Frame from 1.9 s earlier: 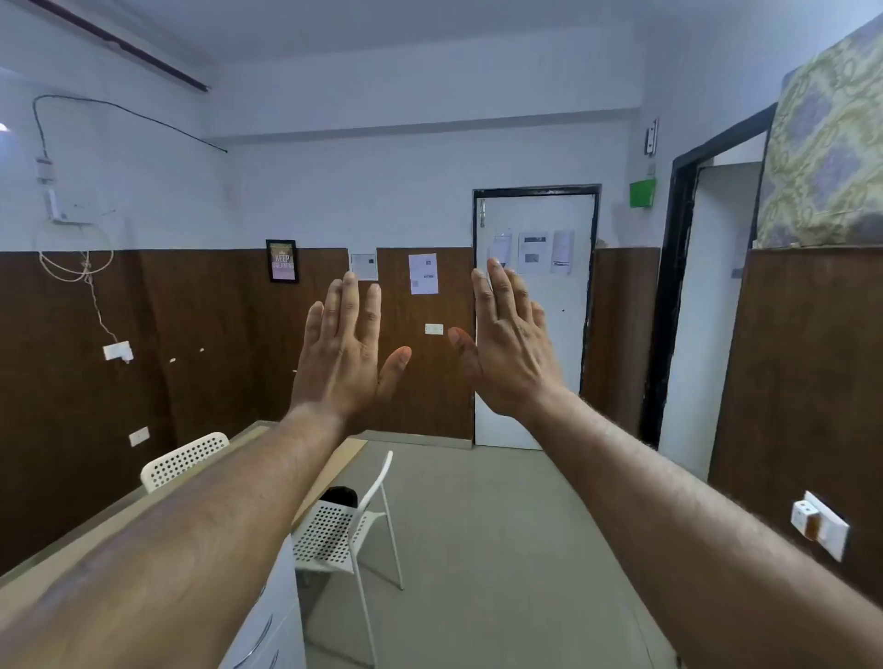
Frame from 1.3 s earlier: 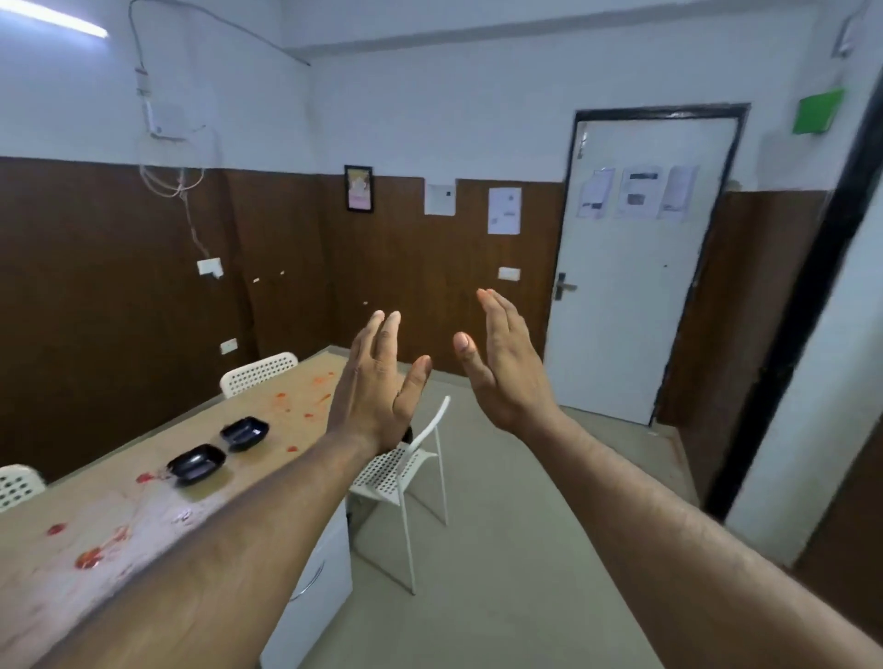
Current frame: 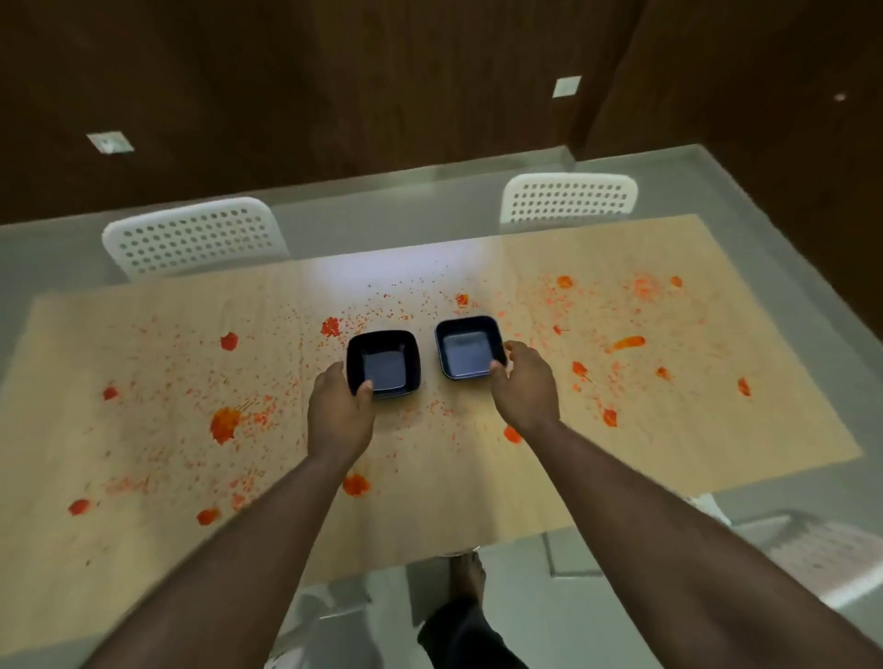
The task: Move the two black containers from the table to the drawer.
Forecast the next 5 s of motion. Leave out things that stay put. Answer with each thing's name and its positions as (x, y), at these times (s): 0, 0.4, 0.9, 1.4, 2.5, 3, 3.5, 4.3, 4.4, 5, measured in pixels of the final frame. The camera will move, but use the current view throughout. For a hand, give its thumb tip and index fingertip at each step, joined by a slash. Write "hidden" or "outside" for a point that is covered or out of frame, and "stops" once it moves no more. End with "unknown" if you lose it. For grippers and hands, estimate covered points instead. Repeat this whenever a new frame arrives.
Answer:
black rounded square container: (384, 364) (384, 364) (411, 368) (422, 425) (476, 613) (499, 586) (498, 607) (457, 583) (455, 584) (453, 566)
black square container: (470, 348) (470, 349) (419, 346) (423, 417) (479, 608) (501, 583) (500, 603) (459, 580) (457, 581) (454, 565)
white lower drawer with metal handle: hidden hidden hidden hidden (463, 566) (452, 544) (455, 588) (466, 614) (466, 611) (463, 590)
left hand: (366, 380)/(347, 368) (352, 384)/(355, 391) (381, 387)/(393, 391) (376, 445)/(395, 453) (429, 607)/(450, 613) (460, 589)/(449, 540) (445, 609)/(441, 618) (420, 638)/(422, 645) (420, 636)/(422, 644) (387, 603)/(405, 598)
right hand: (495, 362)/(504, 351) (504, 355)/(500, 357) (460, 343)/(453, 342) (464, 405)/(459, 419) (511, 620)/(496, 605) (529, 590)/(517, 580) (533, 614)/(516, 598) (479, 584)/(485, 577) (487, 585)/(489, 582) (526, 584)/(523, 575)

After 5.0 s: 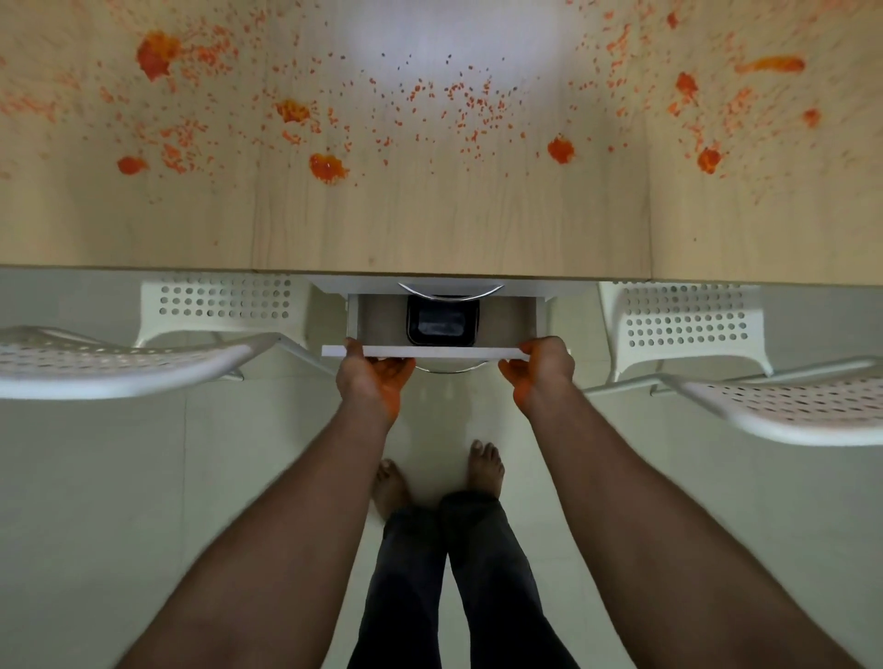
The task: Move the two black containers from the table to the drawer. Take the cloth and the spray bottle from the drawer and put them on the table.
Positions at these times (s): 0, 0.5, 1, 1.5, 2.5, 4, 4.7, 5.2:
white lower drawer with metal handle: (447, 342) (449, 308) hidden hidden hidden hidden hidden hidden
white top drawer with metal handle: (450, 288) (450, 288) (453, 292) (453, 366) (452, 377) stops
dark gray folded cloth: hidden hidden hidden (480, 343) (522, 287) (550, 226) stops
clear spray bottle with blue nozzle: hidden hidden hidden (396, 311) hidden (389, 333) (423, 340) (455, 363)
left hand: (357, 336)/(379, 341) (365, 285)/(395, 295) (435, 301)/(430, 282) (463, 406)/(436, 344) (488, 412)/(435, 247) (432, 402)/(307, 293) (422, 437)/(310, 322) (422, 448)/(290, 340)
right hand: (522, 353)/(522, 345) (506, 314)/(504, 297) (464, 347)/(458, 322) (509, 350)/(499, 344) (529, 292)/(532, 277) (413, 349)/(437, 350) (431, 377)/(455, 343) (497, 405)/(492, 351)

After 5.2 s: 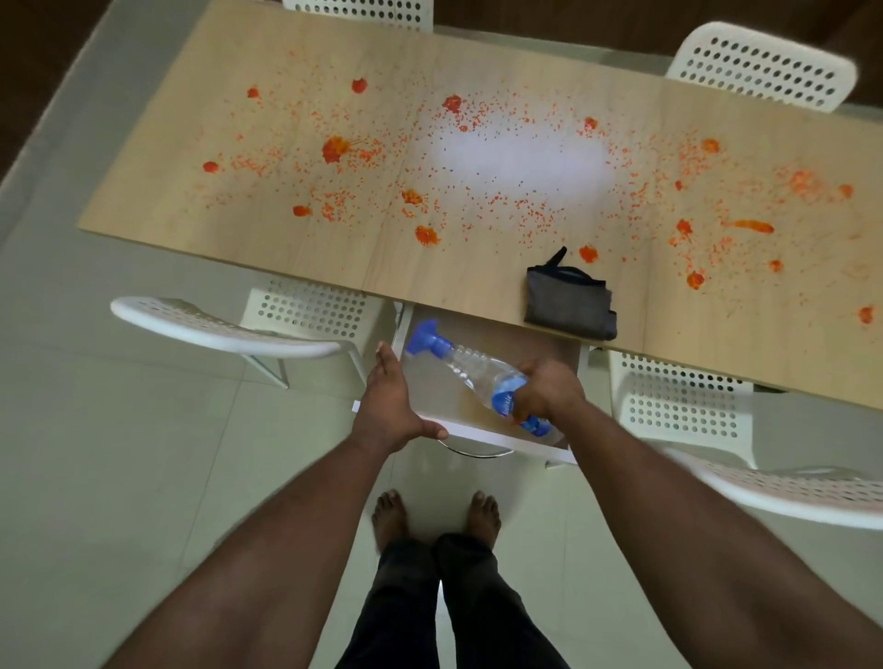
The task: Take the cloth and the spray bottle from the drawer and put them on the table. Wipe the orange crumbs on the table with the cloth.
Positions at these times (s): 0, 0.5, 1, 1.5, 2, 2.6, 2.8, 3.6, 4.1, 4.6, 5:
white top drawer with metal handle: (480, 411) (480, 411) (480, 411) (481, 385) (491, 341) (494, 337) (494, 337) (494, 337) (494, 337) (494, 337) hidden
dark gray folded cloth: (570, 302) (570, 302) (570, 302) (570, 302) (570, 302) (570, 302) (567, 298) (329, 342) (77, 254) (92, 210) (72, 195)
clear spray bottle with blue nozzle: (490, 381) (484, 306) (474, 232) (471, 241) stops
left hand: (455, 436)/(379, 342) (456, 430)/(388, 333) (457, 412)/(393, 324) (455, 398)/(405, 342) (455, 326)/(443, 321) (451, 328)/(443, 315) (446, 340)/(433, 306) (298, 326)/(305, 333) (39, 225)/(62, 212) (55, 185)/(73, 168) (97, 180)/(125, 137)
right hand: (513, 421)/(516, 384) (470, 351)/(483, 313) (454, 279)/(476, 243) (483, 323)/(511, 301) (562, 367)/(555, 364) (584, 316)/(597, 309) (570, 315)/(611, 306) (293, 351)/(320, 345) (36, 237)/(87, 234) (79, 198)/(106, 201) (74, 214)/(75, 177)

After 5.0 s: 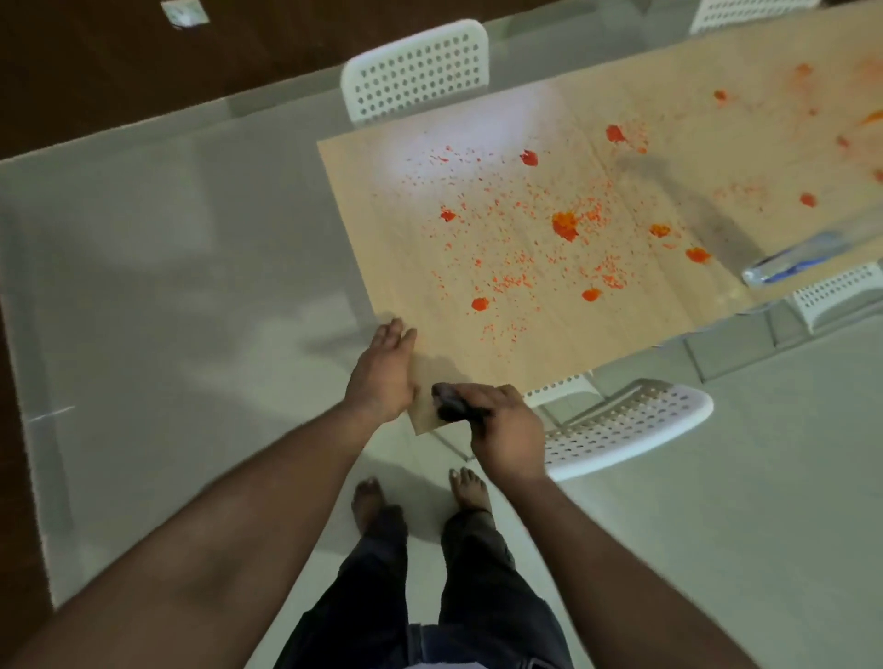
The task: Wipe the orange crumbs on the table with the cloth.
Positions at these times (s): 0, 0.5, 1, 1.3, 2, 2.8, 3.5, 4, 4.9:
dark gray folded cloth: (462, 406) (480, 364) (486, 381) (512, 305) (464, 305) (430, 302) (408, 268) (444, 198) (385, 208)
orange crumbs: (564, 232) (564, 232) (562, 245) (561, 246) (559, 248) (555, 246) (555, 247) (552, 248) (548, 242)
left hand: (415, 379)/(408, 324) (428, 365)/(412, 304) (448, 335)/(429, 275) (461, 328)/(431, 256) (427, 307)/(407, 218) (403, 295)/(398, 215) (405, 239)/(405, 164) (382, 224)/(389, 139) (358, 208)/(390, 125)
right hand: (473, 422)/(454, 388) (472, 380)/(464, 349) (466, 414)/(465, 366) (502, 319)/(495, 288) (456, 322)/(458, 293) (419, 320)/(425, 285) (397, 288)/(406, 251) (446, 236)/(463, 198) (381, 237)/(396, 200)

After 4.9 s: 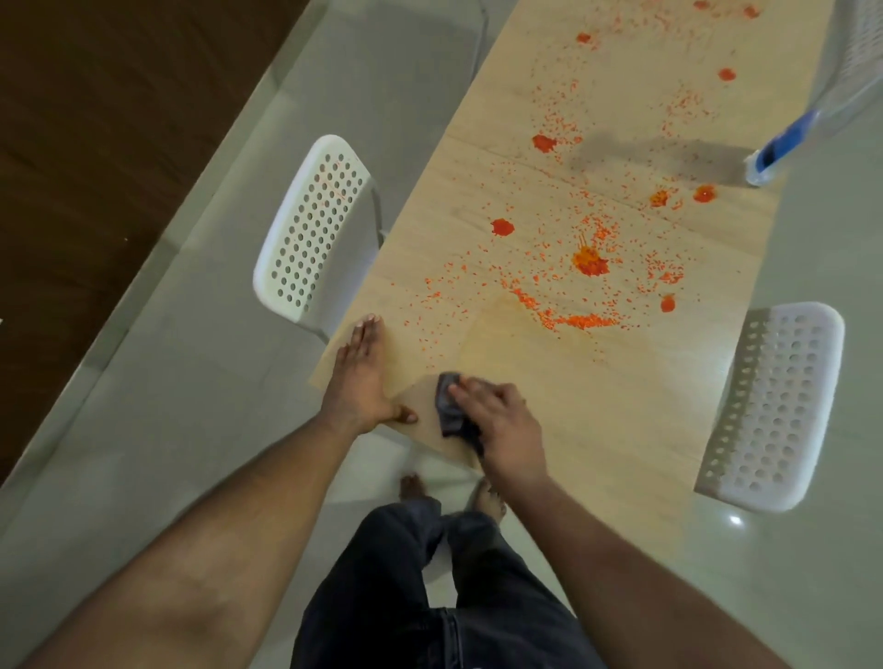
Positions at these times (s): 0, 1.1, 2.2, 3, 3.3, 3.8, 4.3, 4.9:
dark gray folded cloth: (464, 407) (435, 342) (426, 298) (432, 257) (437, 249) (446, 236) (526, 209) (488, 176)
orange crumbs: (581, 286) (554, 280) (550, 262) (539, 248) (551, 256) (565, 250) (573, 261) (565, 249)
left hand: (423, 422)/(370, 316) (381, 398)/(365, 283) (380, 339)/(385, 229) (389, 277)/(412, 180) (411, 255)/(434, 162) (423, 252)/(445, 156) (425, 244)/(448, 145) (423, 221)/(446, 128)
right hand: (472, 428)/(456, 385) (443, 365)/(441, 326) (423, 320)/(439, 278) (425, 276)/(448, 240) (428, 270)/(447, 234) (440, 253)/(466, 220) (539, 226)/(558, 196) (498, 189)/(509, 159)

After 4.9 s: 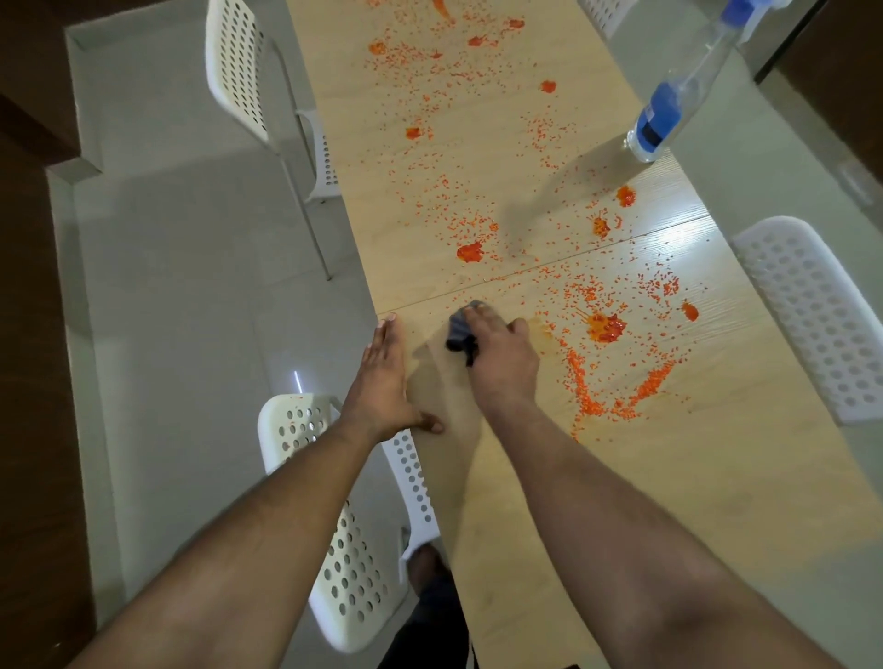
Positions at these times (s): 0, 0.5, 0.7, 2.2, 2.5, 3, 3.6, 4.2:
dark gray folded cloth: (466, 331) (416, 371) (424, 328) (546, 465) (589, 394) (522, 431) (646, 453) (718, 436)
orange crumbs: (607, 352) (603, 348) (602, 347) (615, 360) (631, 343) (637, 345) (628, 340) (632, 327)
left hand: (453, 428)/(387, 317) (435, 404)/(378, 302) (439, 413)/(376, 303) (509, 470)/(485, 383) (535, 467)/(496, 387) (537, 478)/(458, 417) (603, 442)/(549, 385) (654, 429)/(586, 402)
right hand: (488, 337)/(471, 301) (413, 399)/(410, 346) (439, 332)/(423, 296) (554, 495)/(540, 447) (604, 397)/(583, 363) (534, 438)/(504, 408) (669, 485)/(634, 443) (728, 455)/(693, 433)

